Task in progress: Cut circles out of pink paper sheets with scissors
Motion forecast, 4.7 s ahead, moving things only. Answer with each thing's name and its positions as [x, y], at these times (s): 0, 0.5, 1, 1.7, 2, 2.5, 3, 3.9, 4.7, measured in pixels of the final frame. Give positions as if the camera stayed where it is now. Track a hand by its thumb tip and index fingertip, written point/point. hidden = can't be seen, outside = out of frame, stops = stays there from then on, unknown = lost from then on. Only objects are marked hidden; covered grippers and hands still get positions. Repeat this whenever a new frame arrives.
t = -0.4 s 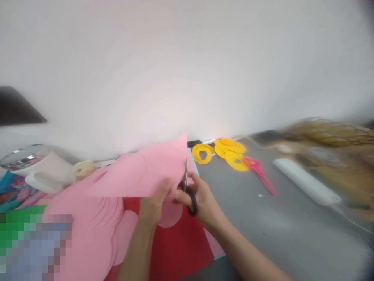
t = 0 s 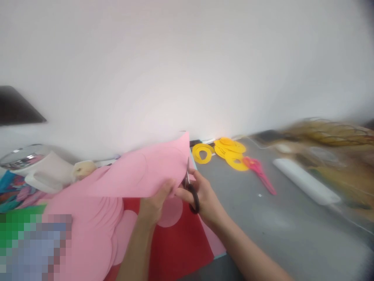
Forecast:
black-handled scissors: [190, 187] [190, 188] [190, 188] [189, 188] [190, 188] [190, 188] [190, 188] [184, 193] [185, 192]
left hand: [172, 179]/[173, 181] [171, 179]/[170, 177] [170, 179]/[170, 183] [168, 178]/[166, 170] [169, 179]/[165, 167] [169, 179]/[169, 168] [168, 178]/[170, 171] [177, 177]/[178, 187] [174, 178]/[175, 180]
right hand: [169, 194]/[182, 176] [170, 192]/[182, 177] [169, 192]/[181, 179] [169, 195]/[180, 175] [169, 199]/[181, 175] [170, 197]/[180, 176] [171, 195]/[180, 177] [166, 196]/[178, 188] [163, 199]/[179, 185]

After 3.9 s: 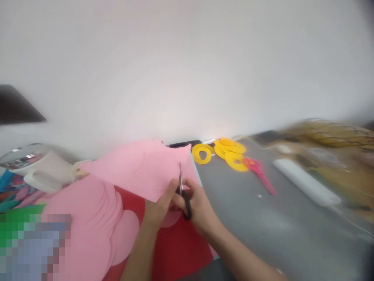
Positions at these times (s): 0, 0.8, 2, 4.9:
left hand: [176, 178]/[177, 188] [173, 178]/[174, 181] [170, 177]/[172, 185] [170, 178]/[164, 177]
right hand: [165, 197]/[177, 189] [162, 200]/[178, 186] [163, 198]/[176, 185] [162, 204]/[177, 189]

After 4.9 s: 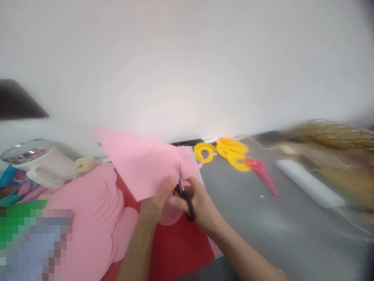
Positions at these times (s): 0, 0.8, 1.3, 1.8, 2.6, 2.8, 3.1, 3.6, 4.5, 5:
right hand: [164, 202]/[179, 187] [164, 202]/[177, 187] [164, 202]/[179, 188] [164, 204]/[176, 190] [162, 205]/[180, 200] [162, 204]/[181, 200] [162, 205]/[181, 200] [162, 204]/[179, 200] [163, 203]/[180, 199] [165, 202]/[177, 187]

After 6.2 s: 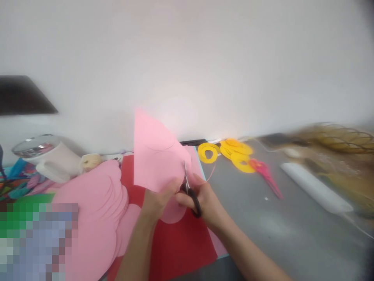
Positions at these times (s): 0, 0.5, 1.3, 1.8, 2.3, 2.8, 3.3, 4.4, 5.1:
pink paper sheet with traced circles: [158, 155] [158, 155] [158, 154] [157, 155] [162, 154] [162, 154] [162, 153] [168, 155] [171, 154]
left hand: [178, 178]/[177, 183] [177, 178]/[178, 185] [175, 177]/[175, 178] [173, 172]/[171, 174] [178, 176]/[175, 179] [178, 177]/[175, 184] [176, 176]/[175, 177] [175, 172]/[171, 171] [179, 173]/[177, 180]

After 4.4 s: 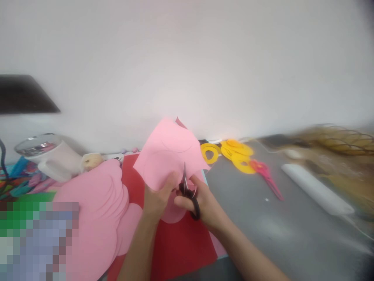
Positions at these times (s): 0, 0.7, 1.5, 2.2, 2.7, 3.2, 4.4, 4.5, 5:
left hand: [176, 172]/[172, 171] [180, 173]/[178, 180] [178, 174]/[176, 182] [176, 174]/[173, 175] [175, 174]/[171, 175] unknown
right hand: [170, 201]/[185, 189] [168, 203]/[186, 188] [169, 199]/[190, 189] [171, 198]/[191, 191] [171, 197]/[189, 195] [169, 200]/[192, 202] [171, 198]/[192, 202] [172, 197]/[191, 202] [172, 198]/[189, 205]

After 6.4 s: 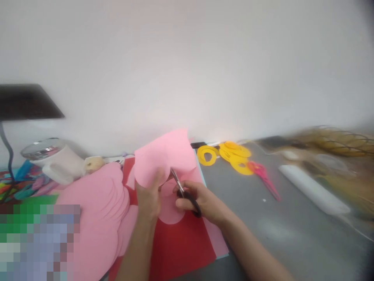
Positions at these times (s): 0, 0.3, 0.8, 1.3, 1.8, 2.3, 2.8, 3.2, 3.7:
pink paper sheet with traced circles: [165, 156] [169, 156] [172, 158] [171, 156] [173, 158] stops
left hand: [165, 167]/[156, 161] [167, 168]/[161, 165] [171, 170]/[165, 167] [169, 170]/[165, 169] [173, 171]/[163, 164] [173, 169]/[165, 164] [173, 170]/[166, 164] [172, 170]/[166, 166] [172, 172]/[165, 169]
right hand: [171, 208]/[176, 195] [173, 204]/[175, 194] [173, 198]/[178, 192] [173, 197]/[176, 190] [173, 197]/[181, 189] [173, 197]/[183, 189] [172, 196]/[182, 192] [172, 196]/[181, 193] [174, 191]/[182, 192]

